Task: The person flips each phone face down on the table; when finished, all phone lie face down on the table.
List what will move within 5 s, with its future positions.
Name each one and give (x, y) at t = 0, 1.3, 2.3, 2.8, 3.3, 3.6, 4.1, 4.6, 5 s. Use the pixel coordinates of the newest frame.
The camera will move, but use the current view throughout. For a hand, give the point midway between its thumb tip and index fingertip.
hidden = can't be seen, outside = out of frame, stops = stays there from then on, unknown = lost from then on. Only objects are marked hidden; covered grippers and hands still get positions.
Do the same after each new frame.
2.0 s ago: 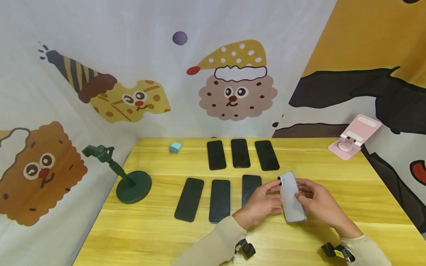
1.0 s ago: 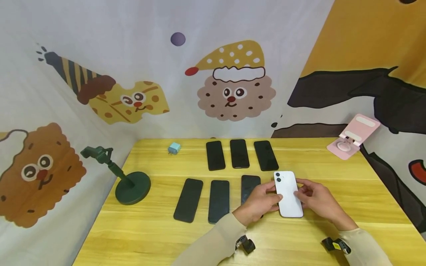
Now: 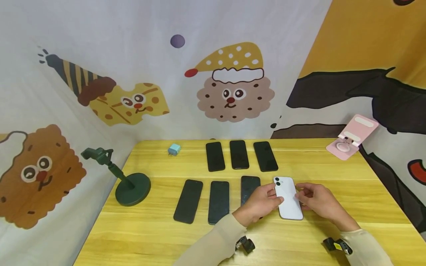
left hand: (282, 191) (249, 184) (248, 185) (246, 185) (251, 184) (254, 183) (259, 185) (256, 187) (251, 186)
right hand: (298, 192) (264, 184) (259, 187) (257, 189) (256, 191) (255, 189) (257, 186) (263, 183) (264, 181)

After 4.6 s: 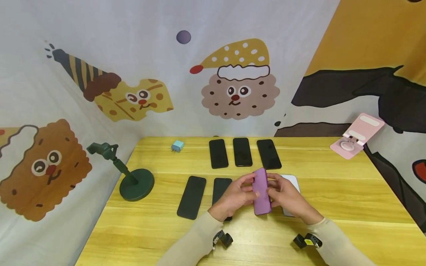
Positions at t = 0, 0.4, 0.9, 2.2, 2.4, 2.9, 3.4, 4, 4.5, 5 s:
left hand: (259, 184) (255, 183) (253, 183) (254, 186) (253, 185) (239, 181) (219, 184) (218, 186) (215, 181) (221, 183)
right hand: (266, 181) (268, 179) (268, 180) (268, 188) (267, 186) (252, 182) (237, 183) (231, 189) stops

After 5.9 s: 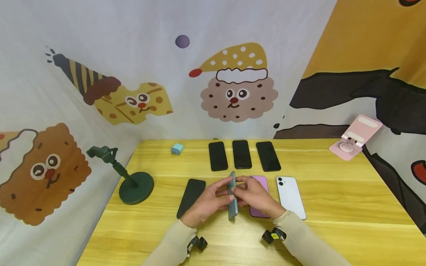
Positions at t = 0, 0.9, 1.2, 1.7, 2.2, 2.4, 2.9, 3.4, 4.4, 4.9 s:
left hand: (235, 187) (224, 184) (223, 184) (226, 185) (226, 185) (225, 186) (223, 185) (214, 182) (187, 182) (187, 182)
right hand: (232, 185) (235, 180) (236, 180) (238, 185) (237, 186) (237, 186) (235, 184) (223, 182) (208, 187) (203, 189)

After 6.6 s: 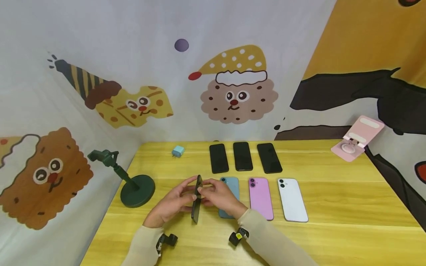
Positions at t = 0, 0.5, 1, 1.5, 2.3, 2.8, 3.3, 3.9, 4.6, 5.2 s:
black smartphone: (196, 199) (201, 198) (201, 192) (199, 192) (199, 196) stops
left hand: (198, 186) (204, 188) (195, 186) (193, 184) (193, 186) (193, 185) (198, 179) (212, 170) (241, 166) (260, 159)
right hand: (200, 186) (203, 187) (206, 182) (208, 182) (208, 183) (208, 184) (209, 180) (222, 173) (254, 164) (272, 154)

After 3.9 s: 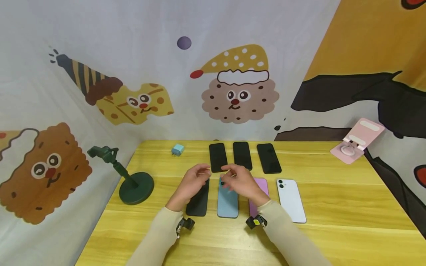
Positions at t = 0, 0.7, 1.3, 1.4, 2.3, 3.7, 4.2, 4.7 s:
black smartphone: (269, 158) (269, 158) (269, 158) (269, 158) (270, 158) (271, 156) (273, 156) (277, 155)
left hand: (212, 169) (241, 166) (259, 159) (262, 158) (268, 156) (276, 157) (278, 160) (275, 157)
right hand: (221, 173) (254, 164) (272, 154) (274, 153) (279, 154) (273, 151) (276, 151) (283, 149)

